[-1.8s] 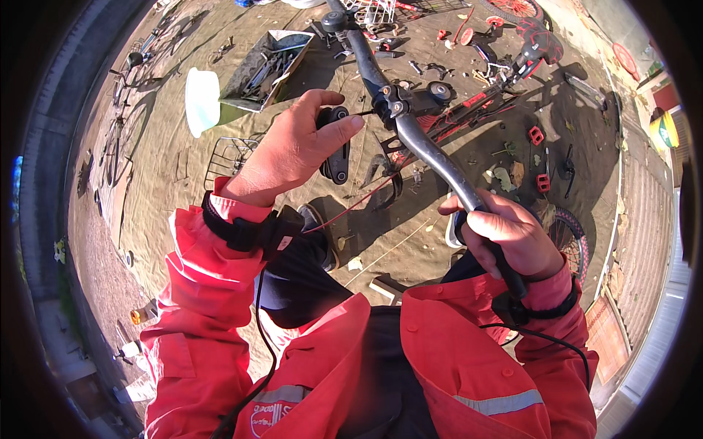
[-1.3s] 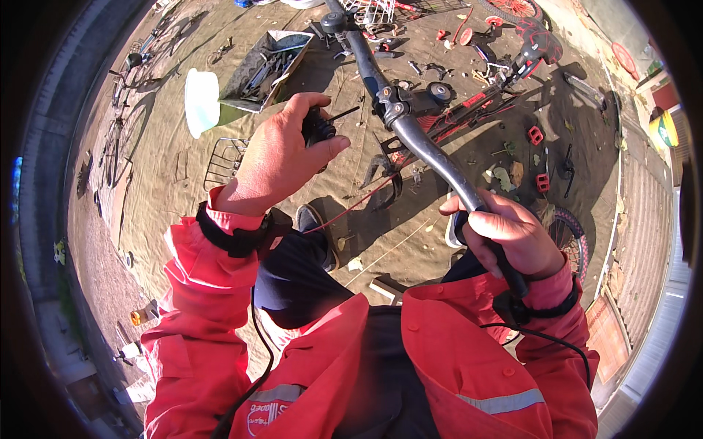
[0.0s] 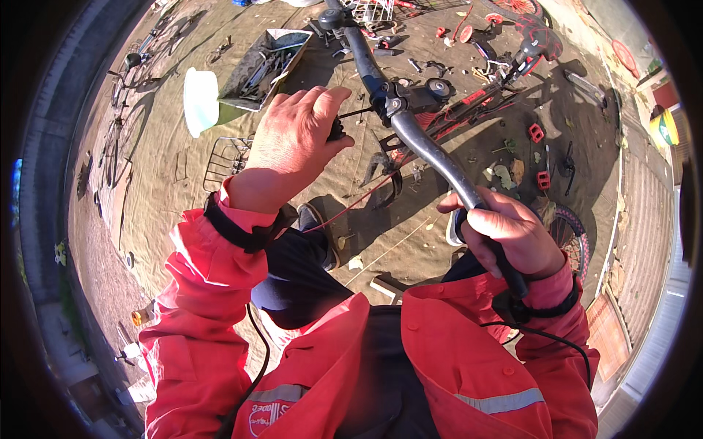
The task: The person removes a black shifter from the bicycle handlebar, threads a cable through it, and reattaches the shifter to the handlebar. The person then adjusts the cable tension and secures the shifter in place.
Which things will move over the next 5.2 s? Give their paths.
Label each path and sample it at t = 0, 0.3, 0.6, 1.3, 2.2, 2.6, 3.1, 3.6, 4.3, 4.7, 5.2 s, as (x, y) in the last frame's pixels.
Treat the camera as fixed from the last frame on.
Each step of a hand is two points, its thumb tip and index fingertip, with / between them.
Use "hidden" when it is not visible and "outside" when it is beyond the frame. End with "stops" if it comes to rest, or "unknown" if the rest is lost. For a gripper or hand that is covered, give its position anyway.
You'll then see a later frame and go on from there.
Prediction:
black folding hex key multi-tool: (333, 128) (317, 146) (327, 150) (330, 121) (330, 146) (328, 142) (320, 152) (326, 147) (322, 142) (327, 141) (321, 118)
left hand: (348, 137)/(339, 93) (344, 132)/(319, 106) (340, 106)/(338, 115) (346, 136)/(336, 93) (341, 95)/(343, 119) (355, 114)/(331, 100) (334, 112)/(329, 109) (324, 112)/(337, 122) (321, 106)/(333, 118) (336, 116)/(334, 105) (323, 135)/(332, 89)

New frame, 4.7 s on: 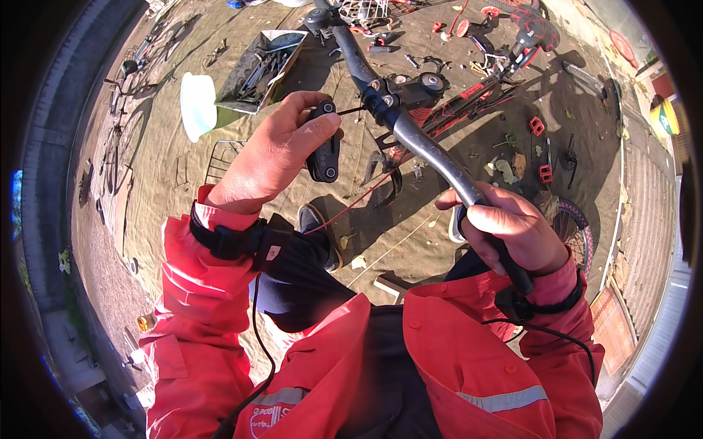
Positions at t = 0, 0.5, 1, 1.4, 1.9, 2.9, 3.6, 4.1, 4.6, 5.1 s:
black folding hex key multi-tool: (323, 143) (316, 120) (324, 151) (325, 148) (319, 132) (324, 148) (317, 122) (312, 149) (322, 144) (322, 141)
left hand: (330, 117)/(329, 106) (319, 137)/(325, 90) (329, 129)/(325, 122) (327, 115)/(334, 128) (330, 133)/(320, 103) (328, 117)/(329, 123) (333, 135)/(318, 95) (321, 130)/(311, 113) (323, 109)/(328, 124) (322, 101)/(327, 125)

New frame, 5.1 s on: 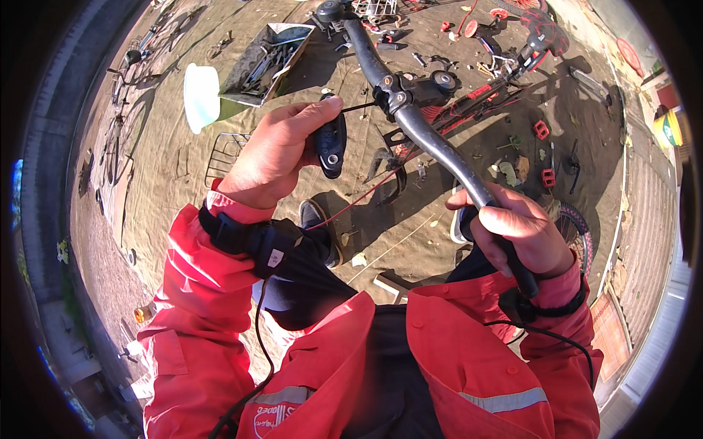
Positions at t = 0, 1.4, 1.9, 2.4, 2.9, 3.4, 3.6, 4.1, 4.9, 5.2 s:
black folding hex key multi-tool: (331, 137) (332, 140) (331, 134) (328, 120) (331, 142) (331, 136) (335, 136) (326, 116) (336, 140) (337, 135)
left hand: (333, 96)/(336, 120) (340, 107)/(340, 117) (341, 96)/(342, 117) (336, 133)/(333, 86) (340, 116)/(333, 115) (342, 96)/(343, 119) (352, 110)/(332, 112) (334, 131)/(330, 84) (344, 103)/(344, 121) (351, 109)/(337, 110)

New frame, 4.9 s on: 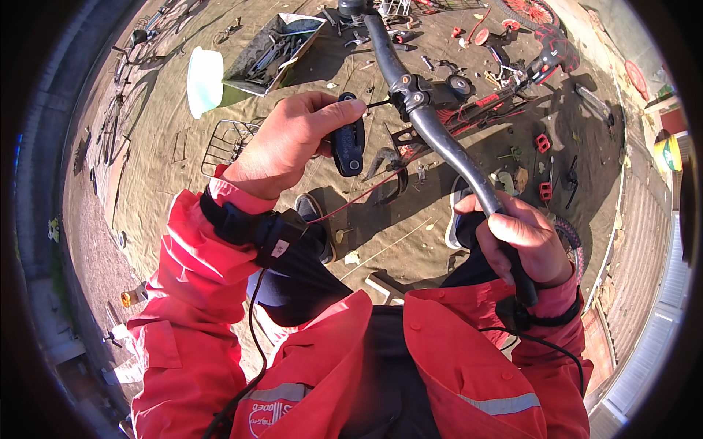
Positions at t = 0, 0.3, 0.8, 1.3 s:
black folding hex key multi-tool: (348, 136) (348, 131) (347, 114) (344, 140)
left hand: (361, 99)/(357, 117) (366, 106)/(350, 106) (345, 123)/(358, 80) (358, 114)/(349, 115)

